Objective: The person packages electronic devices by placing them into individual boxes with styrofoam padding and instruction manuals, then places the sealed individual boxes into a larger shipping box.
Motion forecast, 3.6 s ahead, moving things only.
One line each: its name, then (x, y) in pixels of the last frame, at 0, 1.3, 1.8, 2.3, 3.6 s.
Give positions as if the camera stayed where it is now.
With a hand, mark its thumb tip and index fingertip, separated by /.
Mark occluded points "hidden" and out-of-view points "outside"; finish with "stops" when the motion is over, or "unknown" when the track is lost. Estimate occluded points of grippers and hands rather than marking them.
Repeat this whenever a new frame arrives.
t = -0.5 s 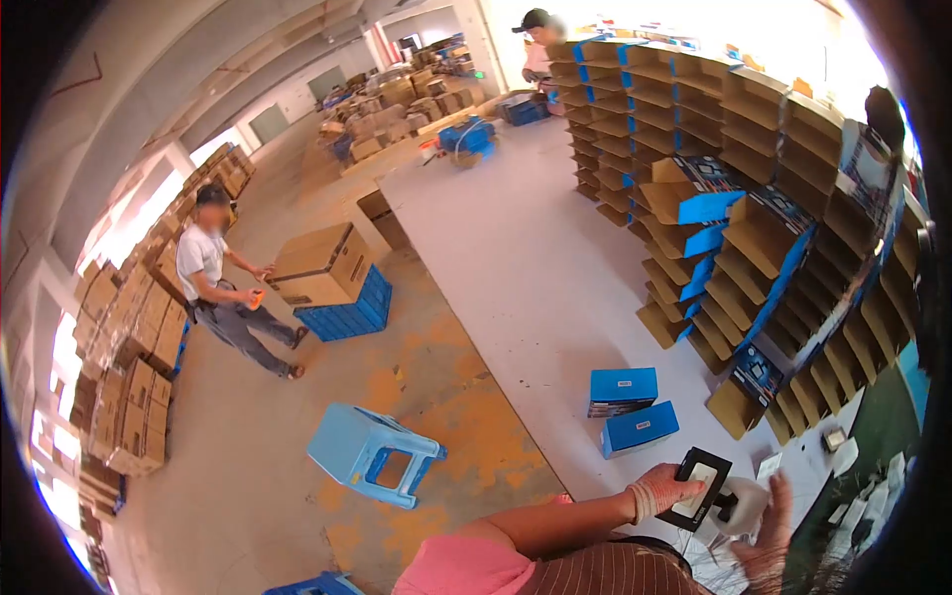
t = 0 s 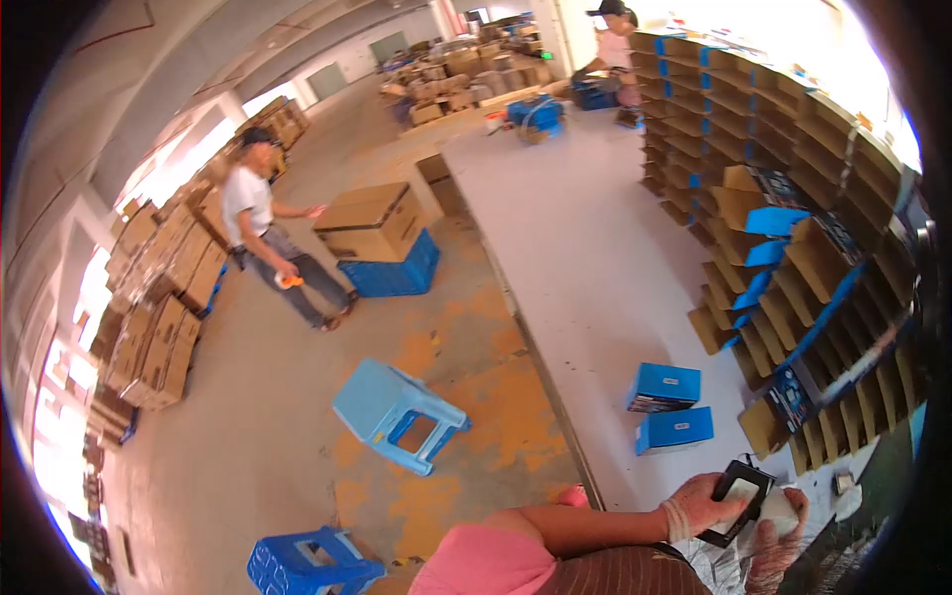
black electronic device with white foam padding: (754, 507) (790, 567) (776, 574) (802, 524) (693, 523)
open blue and black product box: (781, 406) (781, 406) (785, 394) (721, 514) (698, 515)
left hand: (743, 506)/(742, 492) (754, 499)/(772, 469) (790, 443)/(789, 438) (757, 479)/(760, 476) (696, 516)/(685, 509)
right hand: (764, 522)/(790, 490) (787, 577)/(797, 560) (776, 580)/(776, 570) (787, 539)/(811, 524) (693, 535)/(709, 518)

